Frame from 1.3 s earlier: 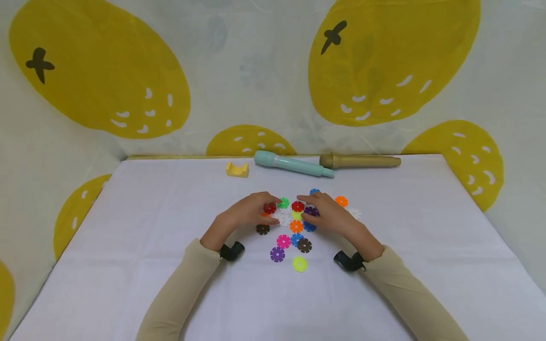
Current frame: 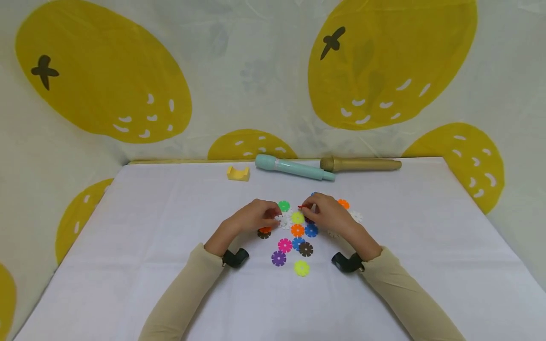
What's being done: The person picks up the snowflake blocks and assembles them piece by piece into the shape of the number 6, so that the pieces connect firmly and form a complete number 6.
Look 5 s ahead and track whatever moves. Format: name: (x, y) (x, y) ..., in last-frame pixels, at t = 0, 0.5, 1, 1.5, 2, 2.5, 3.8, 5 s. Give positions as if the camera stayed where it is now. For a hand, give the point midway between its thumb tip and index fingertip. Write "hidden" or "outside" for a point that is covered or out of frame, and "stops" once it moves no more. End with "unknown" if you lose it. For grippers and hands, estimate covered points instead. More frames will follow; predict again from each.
yellow snowflake block: (298, 218) (298, 218) (298, 218) (298, 218) (298, 218) (298, 218) (298, 218) (303, 207)
left hand: (286, 222) (288, 216) (289, 210) (291, 212) stops

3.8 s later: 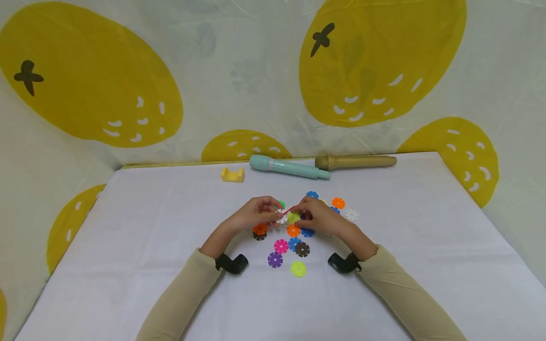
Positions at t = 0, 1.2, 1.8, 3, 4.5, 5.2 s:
white snowflake block: (281, 217) (281, 217) (282, 215) (285, 216) (278, 228) (280, 229)
yellow snowflake block: (293, 218) (298, 207) (299, 199) (296, 199) (284, 208) (285, 208)
right hand: (298, 220) (304, 204) (306, 196) (303, 195) (299, 232) (301, 225)

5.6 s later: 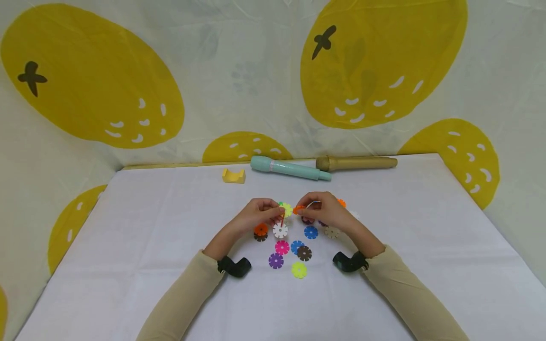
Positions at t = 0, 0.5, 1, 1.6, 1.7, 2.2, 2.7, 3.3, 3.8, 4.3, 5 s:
purple snowflake block: (307, 220) (307, 220) (307, 220) (307, 220) (307, 220) (307, 220) (307, 220) (307, 218) (306, 216) (306, 203) (304, 206)
right hand: (303, 212) (304, 208) (303, 210) (302, 213) (301, 214) (300, 214) (306, 218) (311, 218) (310, 214) (311, 199) (308, 203)

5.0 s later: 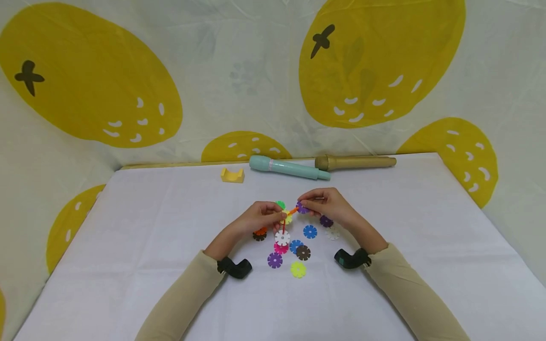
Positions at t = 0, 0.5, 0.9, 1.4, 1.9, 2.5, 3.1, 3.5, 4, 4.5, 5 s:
white snowflake block: (282, 238) (281, 237) (282, 235) (281, 242) (284, 252) (286, 251) (285, 254) stops
red snowflake block: (284, 227) (283, 227) (282, 225) (281, 233) (281, 242) stops
yellow snowflake block: (287, 218) (286, 217) (285, 216) (281, 222) (278, 231) stops
orange snowflake block: (293, 211) (292, 211) (290, 210) (286, 214) (283, 222) stops
purple snowflake block: (303, 206) (302, 206) (299, 203) (294, 206) (290, 213) stops
blue snowflake block: (310, 231) (310, 231) (310, 231) (310, 231) (310, 231) (310, 231) (311, 228) (307, 216) (302, 212) stops
right hand: (307, 202) (304, 203) (304, 200) (301, 203) (298, 210) (311, 228) (315, 228) (312, 221) (308, 217) (305, 217) (303, 217)

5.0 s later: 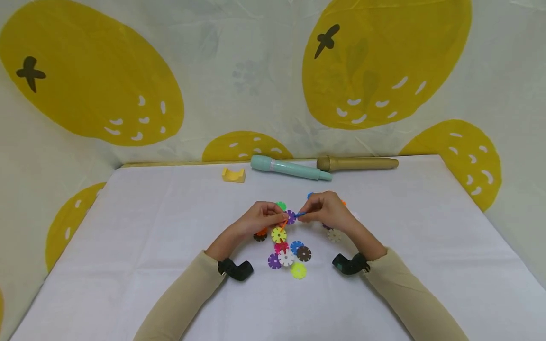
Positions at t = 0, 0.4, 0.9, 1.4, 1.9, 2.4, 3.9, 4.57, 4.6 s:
blue snowflake block: (300, 214) (298, 214) (294, 212) (291, 206) (291, 207) (292, 207) (293, 210) stops
brown snowflake block: (304, 254) (304, 254) (304, 254) (304, 254) (301, 247) (301, 243) (303, 206) stops
right hand: (305, 218) (304, 218) (303, 217) (303, 241) (304, 246) (306, 242) (308, 203) stops

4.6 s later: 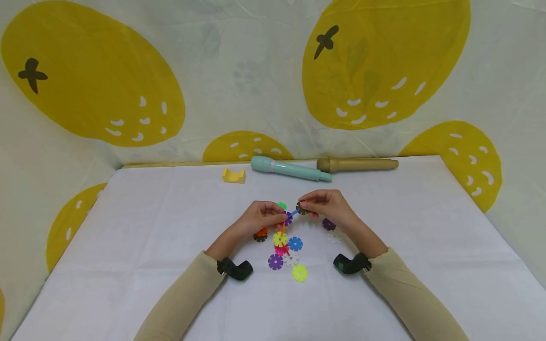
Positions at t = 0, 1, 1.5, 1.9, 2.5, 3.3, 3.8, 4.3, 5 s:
yellow snowflake block: (280, 240) (276, 239) (273, 245) (274, 242) (274, 243) (275, 245) (277, 246) (280, 249) (280, 251)
orange snowflake block: (283, 229) (276, 229) (273, 235) (273, 232) (273, 232) (273, 235) (275, 235) (277, 238) (277, 241)
purple snowflake block: (287, 219) (278, 219) (274, 224) (273, 221) (273, 222) (272, 223) (273, 224) (275, 228) (276, 229)
blue snowflake block: (293, 213) (285, 211) (281, 218) (279, 213) (279, 213) (278, 215) (279, 215) (280, 218) (281, 220)
brown snowflake block: (302, 207) (293, 205) (288, 211) (287, 206) (286, 207) (285, 207) (285, 208) (286, 210) (286, 212)
blue snowflake block: (295, 243) (295, 243) (295, 243) (295, 243) (295, 244) (296, 235) (297, 211) stops
left hand: (291, 218) (289, 210) (289, 211) (287, 208) (287, 207) (286, 209) (286, 209) (287, 212) (288, 214)
right hand: (307, 204) (301, 203) (298, 208) (297, 227) (300, 242) (301, 233) (304, 213) stops

